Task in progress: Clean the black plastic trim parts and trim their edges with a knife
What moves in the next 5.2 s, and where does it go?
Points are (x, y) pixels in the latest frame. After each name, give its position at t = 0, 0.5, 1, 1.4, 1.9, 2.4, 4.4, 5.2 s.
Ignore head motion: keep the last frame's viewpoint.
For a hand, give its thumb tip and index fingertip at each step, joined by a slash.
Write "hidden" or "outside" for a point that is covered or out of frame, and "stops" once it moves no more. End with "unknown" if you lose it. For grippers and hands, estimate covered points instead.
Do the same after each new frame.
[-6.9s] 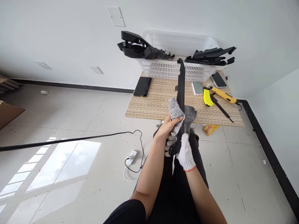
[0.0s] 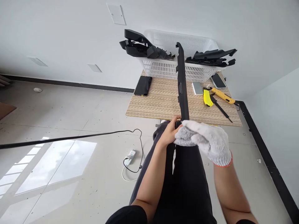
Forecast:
long black plastic trim part: (182, 86) (184, 86) (185, 85) (186, 85) (189, 85) (191, 85) (181, 81) (188, 83)
gray speckled cloth: (185, 135) (168, 164) (181, 116) (182, 113) (186, 82) (187, 83) (184, 84) (188, 81)
right hand: (193, 130)/(189, 123) (171, 143)/(162, 137) (190, 94)/(191, 84) (176, 121)/(183, 108) (184, 86)/(196, 76) (187, 86)/(195, 77) (170, 98)/(178, 88) (176, 90)/(183, 92)

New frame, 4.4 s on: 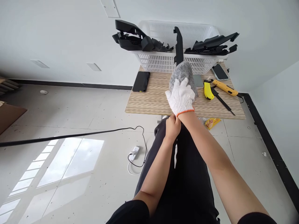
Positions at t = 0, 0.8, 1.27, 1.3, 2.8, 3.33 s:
long black plastic trim part: (179, 73) (186, 75) (189, 74) (188, 74) (183, 75) (183, 74)
gray speckled cloth: (183, 77) (187, 73) (189, 74) (188, 73) (185, 77) (183, 82)
left hand: (179, 116)/(177, 122) (179, 111)/(177, 123) (178, 112)/(177, 123) (178, 112)/(177, 123) (186, 121)/(182, 120) (187, 119)/(182, 120)
right hand: (169, 93)/(177, 82) (174, 84)/(182, 86) (173, 86)/(184, 87) (173, 86)/(183, 86) (170, 94)/(181, 80) (171, 98)/(182, 83)

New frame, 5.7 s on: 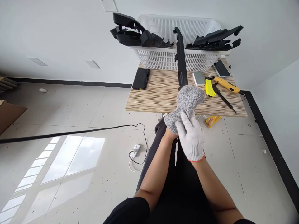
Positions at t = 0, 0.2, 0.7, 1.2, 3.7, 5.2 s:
long black plastic trim part: (182, 72) (182, 73) (186, 73) (174, 75) (193, 76) (179, 76)
gray speckled cloth: (185, 106) (184, 107) (185, 110) (188, 108) (189, 130) (188, 122)
left hand: (186, 120)/(184, 113) (184, 120)/(185, 114) (185, 119)/(184, 109) (190, 124)/(190, 115) (190, 120)/(187, 115) (189, 120)/(190, 119)
right hand: (179, 122)/(181, 111) (179, 123)/(181, 113) (182, 123)/(181, 114) (184, 119)/(185, 112) (191, 124)/(187, 121) (189, 126)/(195, 117)

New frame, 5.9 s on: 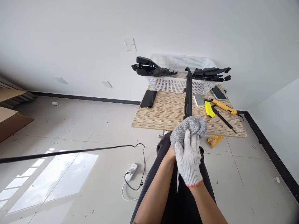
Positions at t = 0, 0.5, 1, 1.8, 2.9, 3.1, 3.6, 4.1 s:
gray speckled cloth: (188, 129) (186, 105) (185, 94) (188, 99) (192, 106) (190, 99) (185, 77) (182, 72)
right hand: (178, 143)/(188, 130) (184, 111)/(191, 103) (183, 99)/(189, 91) (185, 105)/(191, 97) (177, 116)/(185, 108) (176, 113)/(184, 102) (174, 88)/(180, 77) (175, 70)/(178, 69)

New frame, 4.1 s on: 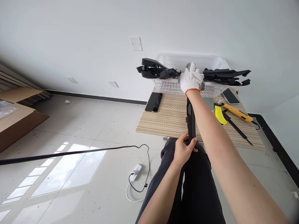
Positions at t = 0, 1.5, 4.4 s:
long black plastic trim part: (191, 107) (193, 101) (195, 99)
gray speckled cloth: (192, 73) (194, 112) (193, 109)
left hand: (197, 138)/(195, 133) (196, 148)/(189, 149) (194, 148)/(188, 151)
right hand: (184, 72)/(186, 70) (181, 119)/(189, 117) (178, 126)/(192, 110)

